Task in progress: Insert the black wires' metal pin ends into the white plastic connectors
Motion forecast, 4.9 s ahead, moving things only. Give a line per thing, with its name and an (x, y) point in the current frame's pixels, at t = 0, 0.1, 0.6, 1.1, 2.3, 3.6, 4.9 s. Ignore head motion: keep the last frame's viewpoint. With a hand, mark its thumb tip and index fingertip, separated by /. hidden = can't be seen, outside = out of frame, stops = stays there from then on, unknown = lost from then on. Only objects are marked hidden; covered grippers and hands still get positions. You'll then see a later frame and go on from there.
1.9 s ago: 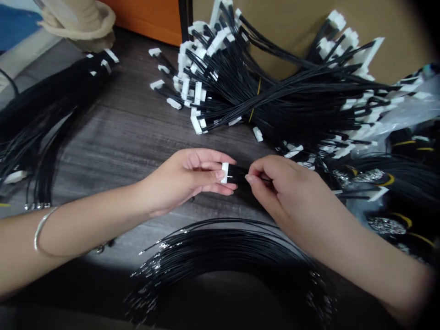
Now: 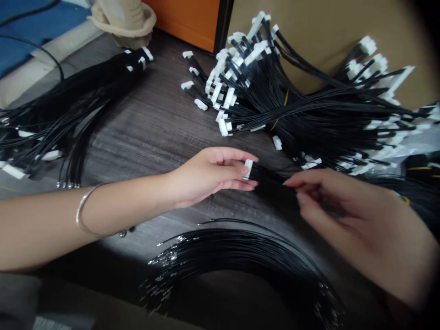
black wire harness with white connector: (268, 177) (269, 175) (258, 177) (254, 178) (264, 181) (251, 181) (250, 182)
single black wire with metal pins: (296, 188) (301, 177) (272, 186) (265, 184) hidden hidden hidden
left hand: (249, 170)/(260, 161) (250, 171)/(259, 161) (255, 172)/(263, 164) (256, 179)/(263, 169) (258, 170)/(259, 161) (258, 177)/(260, 167) (257, 175)/(263, 165)
right hand: (292, 198)/(283, 192) (304, 187)/(298, 183) (282, 189)/(275, 190) (274, 184)/(268, 192) (237, 220)/(234, 217) (273, 180)/(271, 186) (269, 183)/(268, 188)

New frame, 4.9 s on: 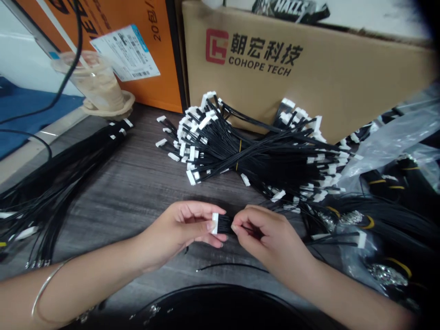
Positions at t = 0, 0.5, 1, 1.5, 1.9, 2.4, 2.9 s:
black wire harness with white connector: (228, 224) (249, 219) (171, 199) (90, 179) (101, 177) stops
left hand: (221, 226)/(227, 213) (205, 218)/(211, 207) (216, 228)/(221, 224) (213, 228)/(225, 229) (211, 230)/(220, 218) (210, 228)/(219, 220) (211, 228)/(220, 222)
right hand: (239, 228)/(238, 234) (281, 233)/(276, 223) unknown

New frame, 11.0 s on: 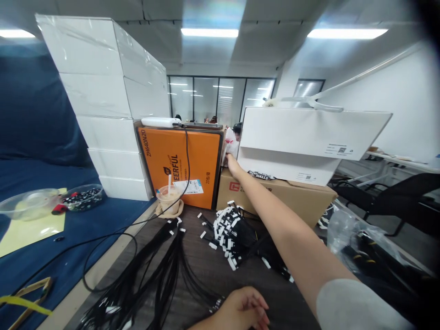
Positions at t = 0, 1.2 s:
left hand: (269, 314)/(267, 310) (274, 326)/(279, 323)
right hand: (221, 152)/(223, 148) outside

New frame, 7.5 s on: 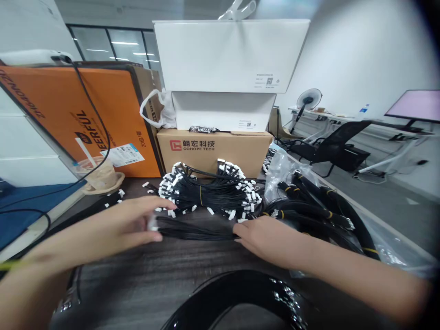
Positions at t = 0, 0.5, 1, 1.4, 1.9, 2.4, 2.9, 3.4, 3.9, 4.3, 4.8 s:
small bunch of black cables with white connectors: (206, 229) (217, 184) (227, 144) (209, 245) stops
right hand: (243, 233)/(243, 237) (217, 187)/(218, 178) (235, 155)/(236, 157) (221, 254)/(222, 245) (211, 190)/(210, 182) (207, 198)/(204, 185) (207, 198)/(206, 187) (205, 194)/(206, 185) (206, 193)/(207, 185) (206, 199)/(205, 190) (178, 227)/(190, 184)

